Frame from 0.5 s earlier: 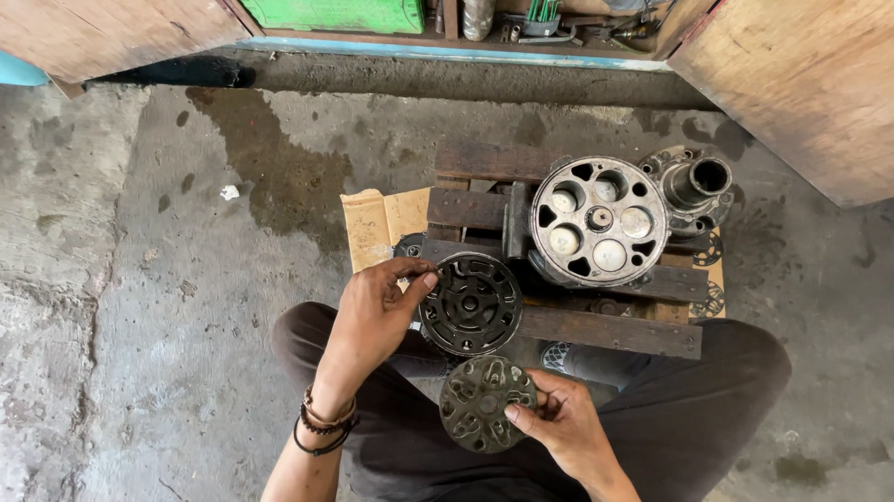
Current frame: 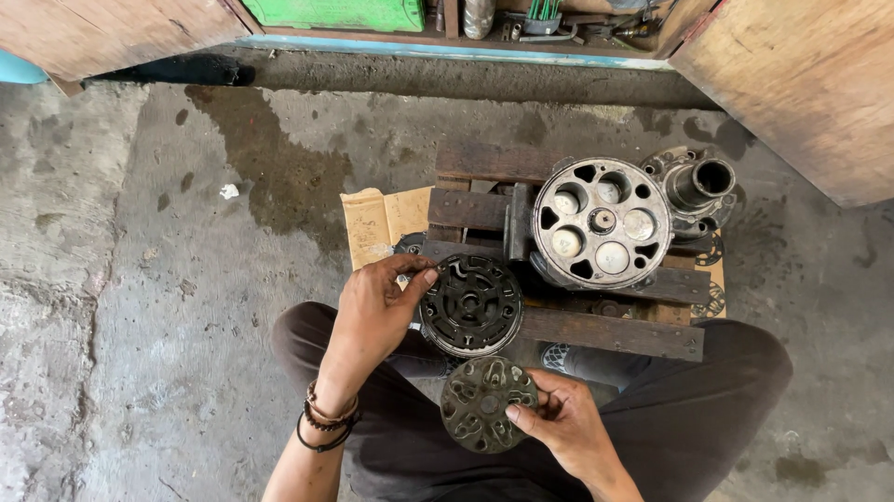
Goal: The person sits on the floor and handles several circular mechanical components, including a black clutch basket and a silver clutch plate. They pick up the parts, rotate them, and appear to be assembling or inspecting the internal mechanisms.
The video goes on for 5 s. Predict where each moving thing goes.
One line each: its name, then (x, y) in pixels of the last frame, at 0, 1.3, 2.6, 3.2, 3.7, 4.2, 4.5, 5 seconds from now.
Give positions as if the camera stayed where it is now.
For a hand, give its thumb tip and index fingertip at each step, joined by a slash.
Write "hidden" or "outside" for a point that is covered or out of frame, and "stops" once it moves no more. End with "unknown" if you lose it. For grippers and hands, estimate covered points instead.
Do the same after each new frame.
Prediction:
olive-grey round valve plate: (489, 404) (489, 408) (492, 409) (492, 409) (496, 408) (519, 346) (487, 324) (483, 317)
left hand: (428, 280)/(426, 272) (429, 276)/(427, 270) (424, 293)/(433, 263) (462, 347)/(430, 264) (459, 345)/(431, 276) (440, 349)/(433, 319) stops
right hand: (505, 415)/(497, 382) (506, 419)/(497, 381) (509, 421)/(502, 384) (509, 423)/(501, 389) (515, 421)/(509, 388) (537, 366)/(538, 316) (509, 341)/(516, 290) (506, 334)/(524, 282)

